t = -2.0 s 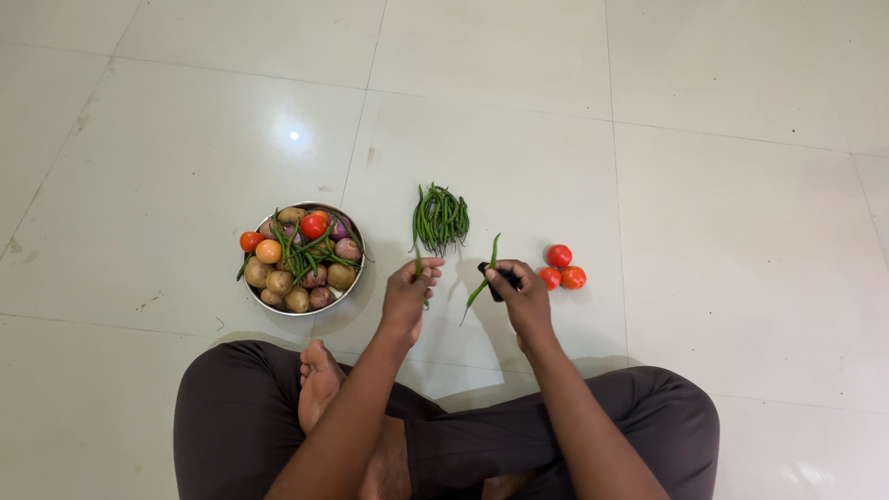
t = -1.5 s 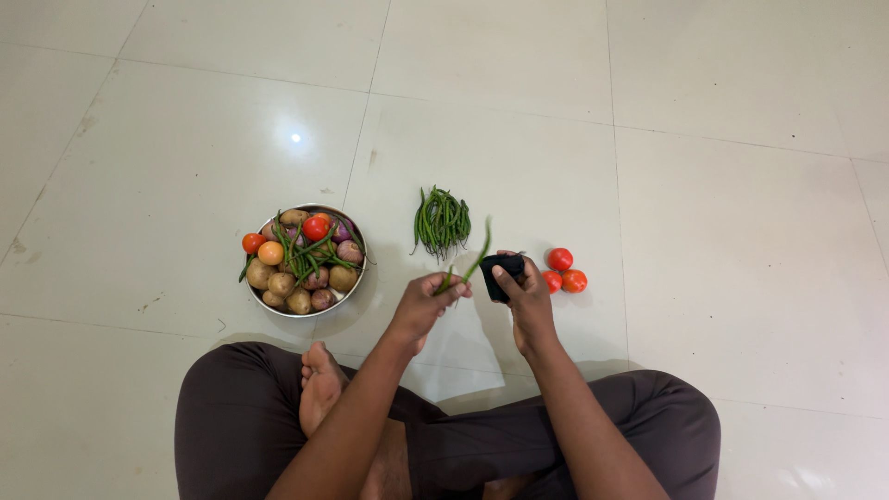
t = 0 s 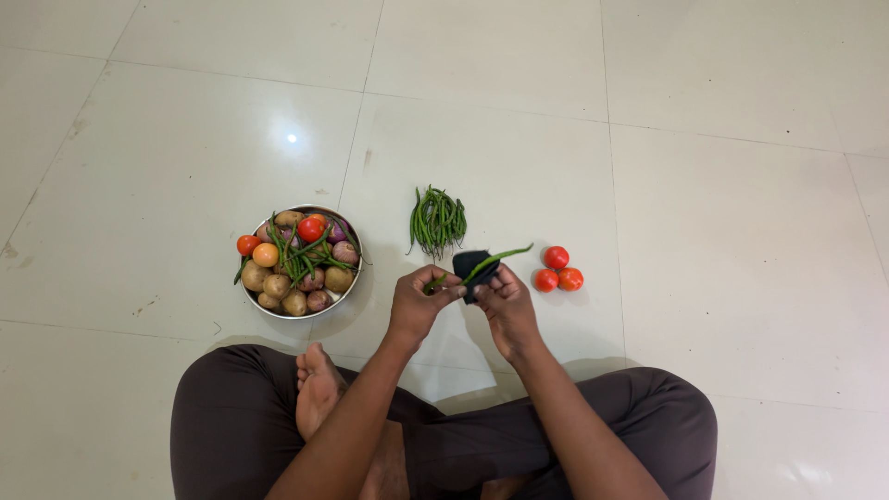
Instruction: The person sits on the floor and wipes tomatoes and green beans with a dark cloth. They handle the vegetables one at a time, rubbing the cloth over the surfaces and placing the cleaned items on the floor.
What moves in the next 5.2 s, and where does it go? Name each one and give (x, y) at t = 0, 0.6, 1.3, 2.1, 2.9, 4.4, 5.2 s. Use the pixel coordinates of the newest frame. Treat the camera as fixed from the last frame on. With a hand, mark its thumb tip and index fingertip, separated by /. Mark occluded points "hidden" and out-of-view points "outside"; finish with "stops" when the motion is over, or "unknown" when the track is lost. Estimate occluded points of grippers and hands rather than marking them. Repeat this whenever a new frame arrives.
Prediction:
dark cloth: (474, 269) (514, 263) (504, 267) (510, 262) (523, 260) (509, 263) (510, 265)
right hand: (476, 288)/(475, 268) (519, 265)/(521, 254) (516, 274)/(512, 265) (511, 264)/(514, 257) (527, 260)/(522, 253) (513, 263)/(508, 260) (512, 266)/(508, 262)

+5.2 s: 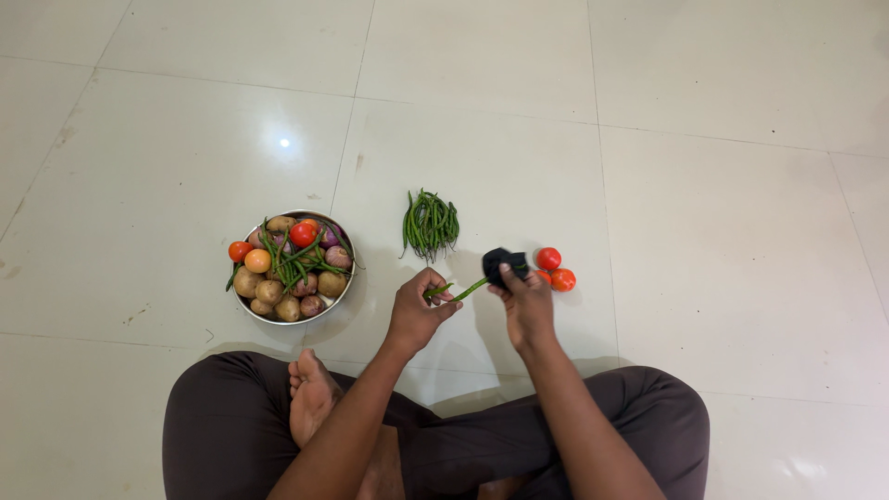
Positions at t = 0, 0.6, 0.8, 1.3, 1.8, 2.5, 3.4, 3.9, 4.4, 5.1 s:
dark cloth: (504, 265) (501, 262) (530, 250) (521, 256) (517, 251) (472, 270) (483, 272) (468, 279) (493, 269) (474, 274)
long curved green bean: (492, 275) (482, 274) (423, 261) (415, 215) stops
shorter green bean: (438, 290) (435, 296) (404, 282) (402, 257) (400, 233) (460, 267) (486, 276) (476, 265) (487, 276) (464, 252)
left hand: (459, 306)/(443, 295) (451, 304)/(446, 290) (420, 284)/(413, 277) (414, 239)/(403, 238) (404, 248)/(401, 243) (447, 284)/(438, 266) (461, 299)/(452, 295) (458, 300)/(451, 296) (464, 301)/(455, 300) (454, 287)/(455, 282)
right hand: (507, 266)/(502, 262) (499, 267)/(498, 261) (527, 254)/(526, 249) (519, 257)/(518, 252) (514, 260)/(517, 247) (475, 290)/(468, 268) (482, 281)/(478, 273) (464, 292)/(461, 285) (492, 273)/(487, 266) (475, 288)/(472, 265)

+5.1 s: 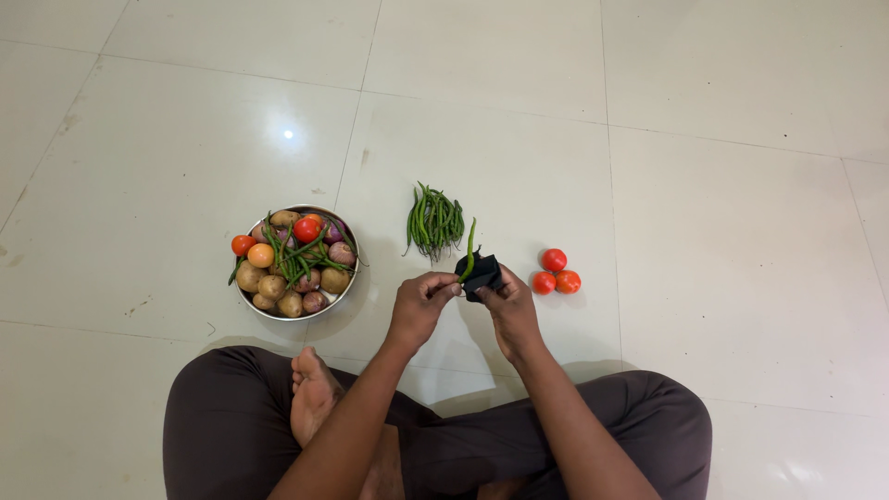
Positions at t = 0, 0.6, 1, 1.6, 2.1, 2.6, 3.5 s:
dark cloth: (479, 274) (513, 265) (477, 280) (501, 270) (499, 272) (491, 273) (509, 266)
shorter green bean: (469, 251) (495, 278) (485, 261) (494, 274) stops
left hand: (458, 287)/(459, 282) (464, 294)/(463, 292) (461, 297)/(459, 299) (468, 299)/(462, 293) (459, 296)/(449, 294) (458, 298)/(447, 298) (464, 300)/(459, 299)
right hand: (480, 288)/(477, 265) (507, 271)/(509, 260) (471, 291)/(470, 279) (496, 278)/(499, 266) (494, 277)/(495, 269) (479, 282)/(482, 274) (499, 270)/(499, 265)

